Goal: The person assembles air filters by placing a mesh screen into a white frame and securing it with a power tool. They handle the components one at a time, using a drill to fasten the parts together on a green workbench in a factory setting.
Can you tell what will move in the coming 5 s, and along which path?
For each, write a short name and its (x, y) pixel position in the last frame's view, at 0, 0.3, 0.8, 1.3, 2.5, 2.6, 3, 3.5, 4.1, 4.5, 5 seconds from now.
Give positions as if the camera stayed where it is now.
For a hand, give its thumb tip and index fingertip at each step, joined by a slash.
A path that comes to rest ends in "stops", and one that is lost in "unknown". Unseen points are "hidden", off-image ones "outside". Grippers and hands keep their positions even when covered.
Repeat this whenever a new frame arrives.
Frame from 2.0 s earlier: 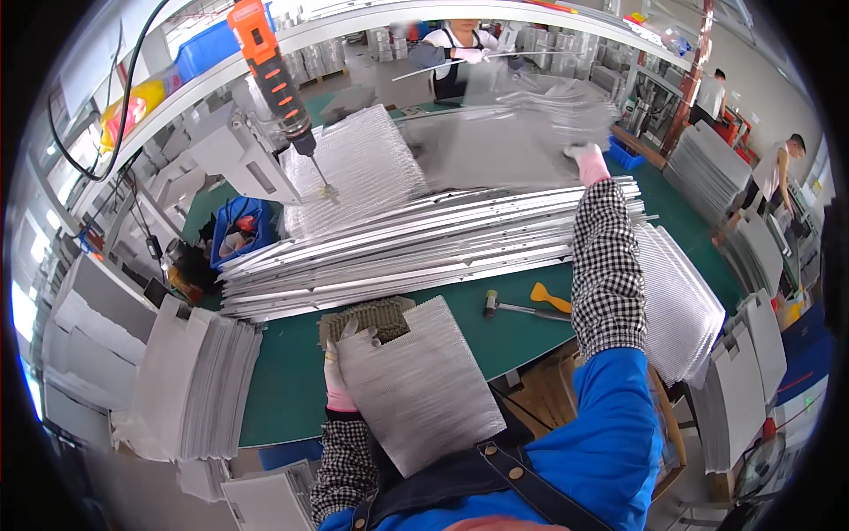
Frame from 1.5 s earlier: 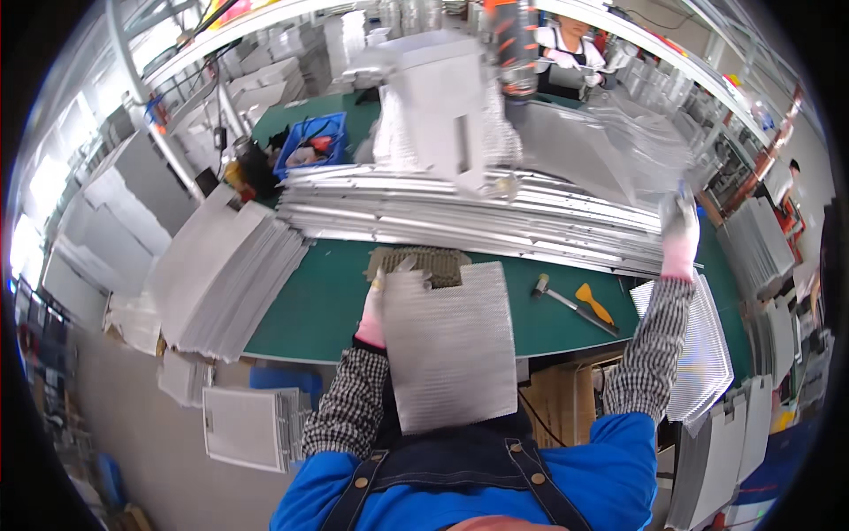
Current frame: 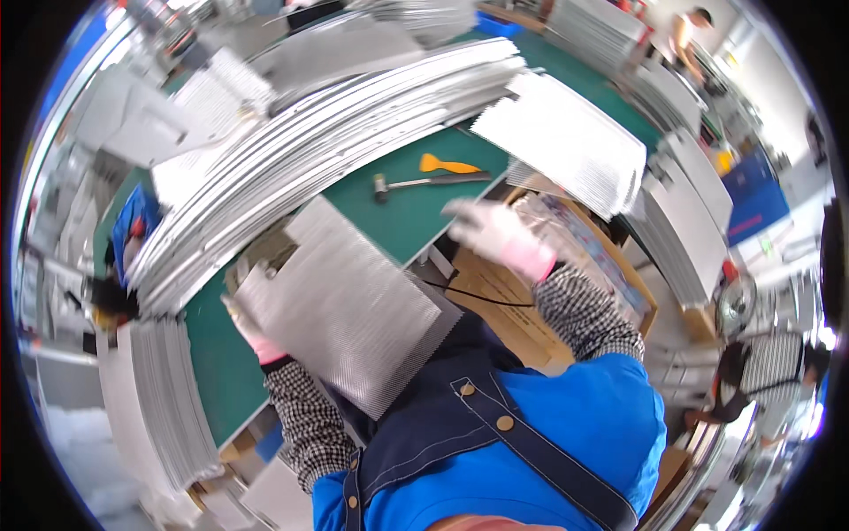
layered notched metal mesh panel: (338, 305) (340, 298) (340, 299) (341, 307) (304, 310) (295, 322) (271, 337) (290, 296) (301, 305) (298, 311) (296, 317)
silver expanded mesh sheet: (564, 139) (582, 142) (572, 145) (358, 257) (291, 319) hidden hidden hidden hidden hidden hidden
left hand: (226, 294)/(245, 262) (228, 283)/(249, 253) (224, 292)/(245, 257) (223, 292)/(251, 248) (178, 322)/(216, 257) (152, 342)/(177, 284) (131, 359)/(142, 314) (131, 309)/(162, 237) (186, 342)/(197, 290) (188, 342)/(203, 293) (180, 358)/(189, 299)
right hand: (459, 231)/(450, 209) (578, 214)/(580, 165) (605, 116)/(606, 97) (435, 219)/(424, 194) (390, 281)/(370, 231) (375, 291)/(360, 248) (364, 311)/(332, 274) (388, 276)/(360, 240) (376, 271)/(374, 252) (374, 258)/(372, 246) (370, 270)/(370, 248)

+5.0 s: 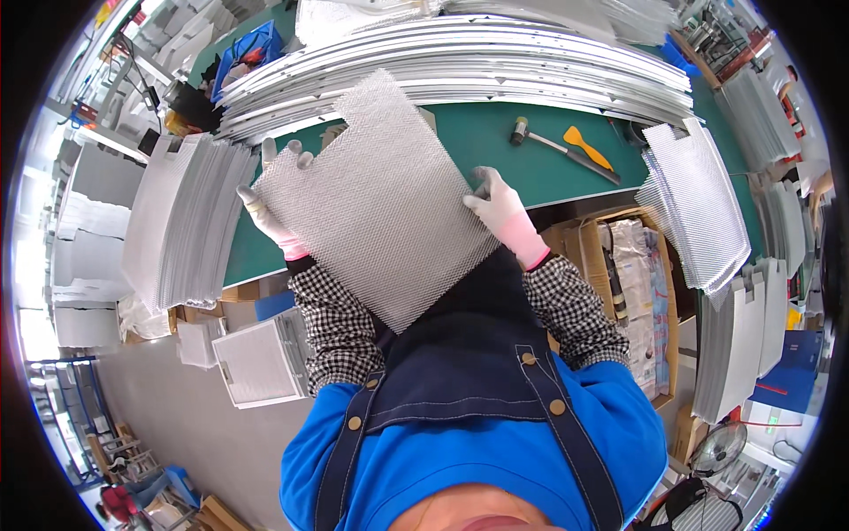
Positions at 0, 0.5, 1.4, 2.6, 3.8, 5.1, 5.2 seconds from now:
layered notched metal mesh panel: (375, 206) (354, 203) (430, 268) (432, 233) (433, 233) (427, 225) (430, 225)
beige plastic handle insert: hidden hidden (430, 127) (414, 153) (416, 164) (410, 160) (415, 156)
left hand: (236, 194)/(275, 141) (211, 168)/(246, 137) (329, 294)/(399, 219) (335, 168)/(375, 148) (383, 164)/(384, 146) (349, 167)/(351, 146) (349, 168)/(351, 151)
right hand: (466, 198)/(475, 179) (442, 254)/(452, 204) (445, 157)/(432, 110) (430, 142)/(421, 137) (461, 152)/(439, 136) (462, 102)/(446, 82) (545, 61)/(537, 52)

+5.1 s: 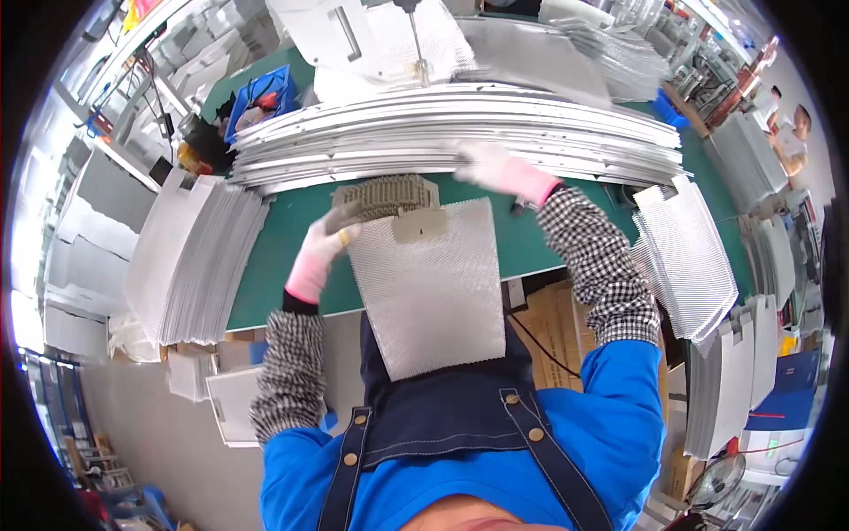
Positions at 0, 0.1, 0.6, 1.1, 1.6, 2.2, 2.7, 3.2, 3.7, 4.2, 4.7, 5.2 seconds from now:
layered notched metal mesh panel: (431, 289) (434, 289) (436, 289) (436, 317) (425, 305) (421, 302) (429, 307) (419, 305) (397, 325) (385, 324) (410, 299) (403, 318)
beige plastic handle insert: (419, 226) (423, 221) (430, 216) (451, 248) (430, 253) (426, 261) (440, 269) (423, 266) (392, 280) (363, 285) (389, 249) (374, 272)
white aluminum frame strip: hidden hidden (458, 124) (352, 187) (352, 258) (375, 256) (387, 266) (382, 260) (358, 271) (337, 275) (363, 237) (359, 253)
left hand: (362, 228)/(364, 206) (361, 229)/(363, 210) (374, 219)/(379, 216) (376, 247)/(389, 237) (362, 265)/(365, 258) (353, 273)/(348, 260) (366, 284)/(347, 258) (344, 288)/(330, 257) (335, 307)/(323, 290) (316, 310)/(306, 299) (344, 269)/(331, 257) (330, 287)/(317, 280)
right hand: (471, 171)/(457, 150) (550, 130)/(543, 120) (601, 113)/(594, 96) (558, 189)/(551, 179) (415, 243)/(408, 230) (459, 243)/(448, 228) (489, 250)/(487, 238) (501, 236)/(504, 217) (492, 224)/(487, 214) (440, 216)/(440, 208) (476, 226)/(479, 218) (471, 251)/(467, 246)

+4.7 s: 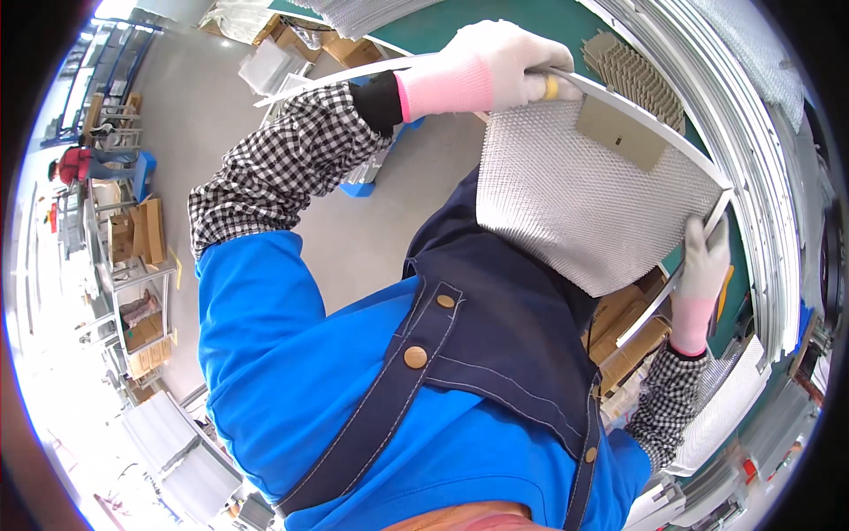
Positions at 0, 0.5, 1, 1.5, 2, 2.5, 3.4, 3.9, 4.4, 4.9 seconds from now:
layered notched metal mesh panel: (590, 192) (572, 203) (563, 199) (685, 213) (705, 234) (720, 252) (769, 263) (775, 258) hidden (550, 219)
beige plastic handle insert: (621, 134) (593, 135) (577, 128) (781, 178) (804, 236) (817, 286) hidden hidden hidden (496, 136)
white aluminum frame strip: (610, 97) (599, 105) (599, 110) (798, 140) (818, 195) hidden hidden hidden outside (500, 108)
left hand: (571, 100)/(559, 76) (545, 101)/(531, 79) (530, 91)/(520, 76) (706, 58)/(669, 34) (637, 166)/(642, 163) (586, 196)/(600, 169) (615, 130)/(635, 92) (604, 174)/(628, 168) (572, 110)/(585, 63) (443, 298)/(454, 276)
right hand: (697, 214)/(697, 208) (673, 223)/(669, 214) (622, 250)/(627, 234) (721, 308)/(723, 280) (729, 334)/(730, 307) (721, 352)/(728, 335) (752, 383)/(767, 353) (763, 384)/(777, 356) unknown

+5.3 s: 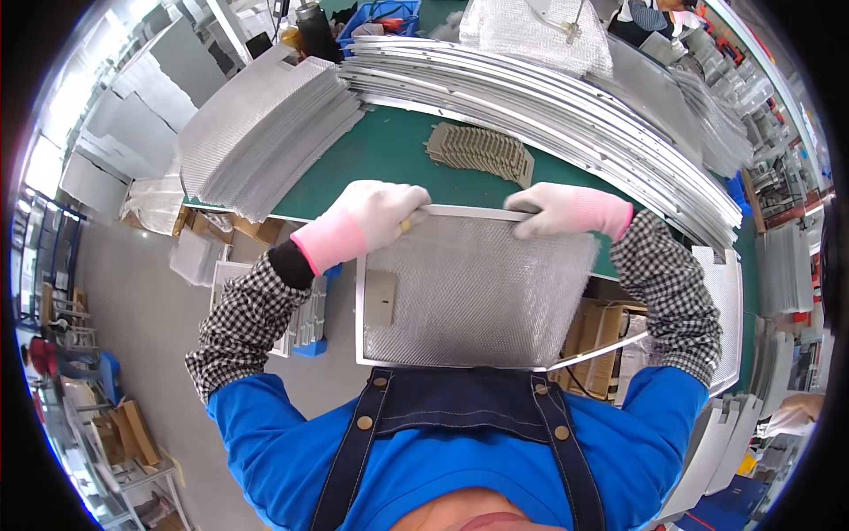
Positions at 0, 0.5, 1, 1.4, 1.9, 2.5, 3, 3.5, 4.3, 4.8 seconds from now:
layered notched metal mesh panel: (464, 292) (458, 306) (469, 297) (455, 303) (445, 316) (447, 304) (476, 308) (473, 295) stops
beige plastic handle insert: (379, 297) (366, 319) (373, 304) (372, 315) (373, 316) (364, 329) (375, 310) (369, 295) (375, 272) hidden
white aluminum frame strip: (359, 299) (351, 321) (357, 306) (356, 320) (358, 322) (349, 335) (360, 322) (355, 321) (356, 286) (372, 216)
orange plastic scraper: (731, 257) (731, 257) (682, 229) (661, 219) (356, 267) (567, 225) (645, 242) stops
left hand: (408, 220)/(418, 204) (421, 242)/(425, 233) (460, 235)/(448, 227) (451, 240)/(440, 232) (447, 240)/(442, 232) (435, 244)/(426, 236) (469, 234)/(458, 224) (486, 235)/(487, 221) (457, 221)/(458, 213) (512, 244)/(508, 233)
right hand: (515, 233)/(511, 224) (477, 235)/(474, 225) (632, 222)/(632, 222) (657, 225)/(660, 216) (386, 266)/(363, 258) (589, 240)/(571, 220) (485, 252)/(484, 227) (514, 245)/(512, 237) (523, 241)/(525, 242) (565, 266)/(566, 260)

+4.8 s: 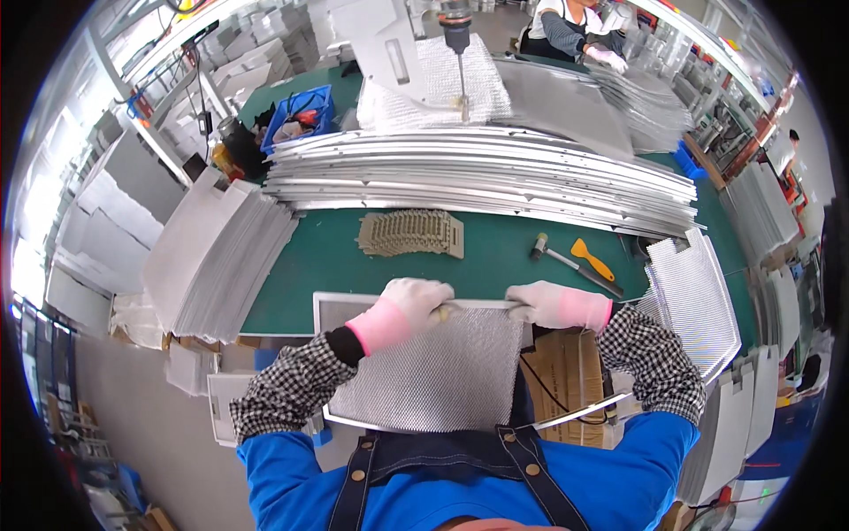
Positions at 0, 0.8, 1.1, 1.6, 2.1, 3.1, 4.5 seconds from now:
layered notched metal mesh panel: (424, 369) (442, 373) (423, 382) (361, 302) (448, 253) (416, 331) (417, 334)
beige plastic handle insert: hidden hidden hidden hidden (443, 319) (465, 394) (459, 396)
white aluminum frame strip: (318, 319) (324, 306) (298, 338) (492, 277) (444, 326) (469, 399) (463, 402)
left hand: (452, 310)/(447, 301) (524, 327)/(515, 315) (489, 352)/(494, 287) (278, 251)/(281, 249) (337, 232)/(344, 212) (414, 217)/(427, 206) (414, 242)/(406, 225)
right hand: (511, 315)/(513, 307) (532, 324)/(526, 328) (513, 305)/(521, 296) (457, 308)/(469, 265) (559, 236)/(554, 218) (441, 241)/(439, 242) (435, 245)/(440, 242)

